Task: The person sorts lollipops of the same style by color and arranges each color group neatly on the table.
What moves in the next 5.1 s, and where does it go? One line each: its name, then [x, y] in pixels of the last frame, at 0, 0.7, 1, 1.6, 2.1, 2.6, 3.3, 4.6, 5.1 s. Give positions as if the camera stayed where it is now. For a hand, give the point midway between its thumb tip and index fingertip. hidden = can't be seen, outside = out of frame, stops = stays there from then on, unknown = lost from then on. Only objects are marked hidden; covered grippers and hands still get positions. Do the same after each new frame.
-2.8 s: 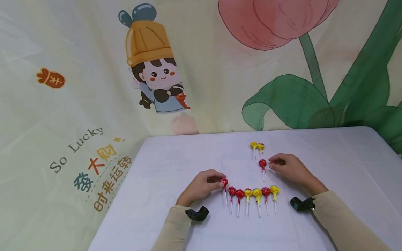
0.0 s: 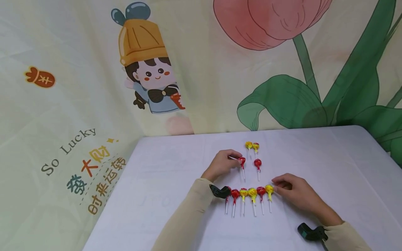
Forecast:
red lollipop: [242, 164] [247, 164] [247, 164] [249, 165] stops
yellow lollipop: [269, 192] [269, 192] [269, 192] [269, 192] [269, 192] [269, 192] [269, 191] [273, 188] [273, 182]
left hand: [231, 159] [235, 160] [236, 159] [238, 159] [240, 159] [238, 159] [234, 160] [216, 170] [216, 175]

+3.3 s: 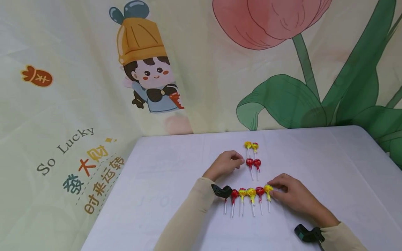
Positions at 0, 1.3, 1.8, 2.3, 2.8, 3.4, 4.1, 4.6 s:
yellow lollipop: [268, 192] [272, 188] [272, 182] [272, 177] [273, 170] [271, 161] [270, 155] [268, 151]
left hand: [233, 160] [215, 170] [214, 175] [215, 182] [215, 186] stops
right hand: [255, 187] [259, 184] [259, 178] [258, 173] [260, 166] [259, 156] [257, 149] [255, 146]

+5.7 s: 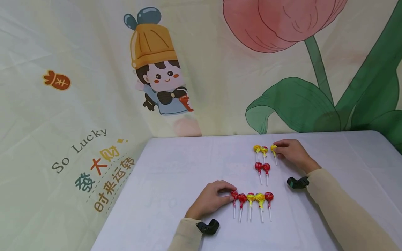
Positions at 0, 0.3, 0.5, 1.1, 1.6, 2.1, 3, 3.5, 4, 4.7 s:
right hand: [262, 146] [261, 146] [260, 146] [260, 146] [260, 147] [260, 147] [261, 148] [261, 147] [264, 148] [269, 156]

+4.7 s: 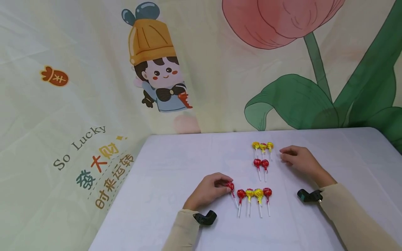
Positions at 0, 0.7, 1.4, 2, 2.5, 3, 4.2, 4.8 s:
red lollipop: [231, 189] [227, 178] [230, 172] [237, 167] [241, 166] [246, 165] [249, 165] [250, 166]
left hand: [221, 184] [217, 173] [220, 166] [227, 162] [231, 161] [236, 159] stops
right hand: [268, 153] [269, 161] [267, 171] [264, 180] [262, 185] [261, 186] [257, 188] [256, 188]

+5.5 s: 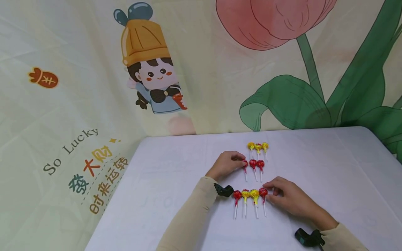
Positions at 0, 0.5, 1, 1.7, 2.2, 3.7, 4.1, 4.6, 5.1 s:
red lollipop: [263, 195] [263, 195] [263, 195] [263, 195] [263, 194] [269, 184] [271, 175] [273, 168] [270, 167]
left hand: [235, 161] [235, 161] [236, 160] [234, 161] [233, 160] [220, 174] [221, 177] [223, 179] [225, 184]
right hand: [251, 190] [251, 190] [251, 190] [251, 189] [250, 190] [256, 180] [258, 171] [260, 164] [258, 162]

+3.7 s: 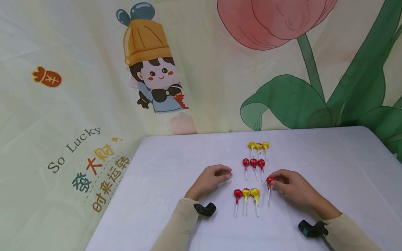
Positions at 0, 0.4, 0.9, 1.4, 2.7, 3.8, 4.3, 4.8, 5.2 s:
red lollipop: [269, 183] [271, 174] [273, 167] [271, 166] stops
red lollipop: [237, 196] [237, 196] [237, 196] [237, 196] [237, 196] [237, 196] [237, 197] [235, 195] [234, 186]
left hand: [221, 173] [222, 176] [223, 178] [225, 183] [226, 186] [227, 189] [227, 191] [224, 189] [223, 182]
right hand: [257, 179] [259, 170] [260, 164] [258, 161] [257, 161] [260, 160] [262, 160] [261, 168] [260, 170]

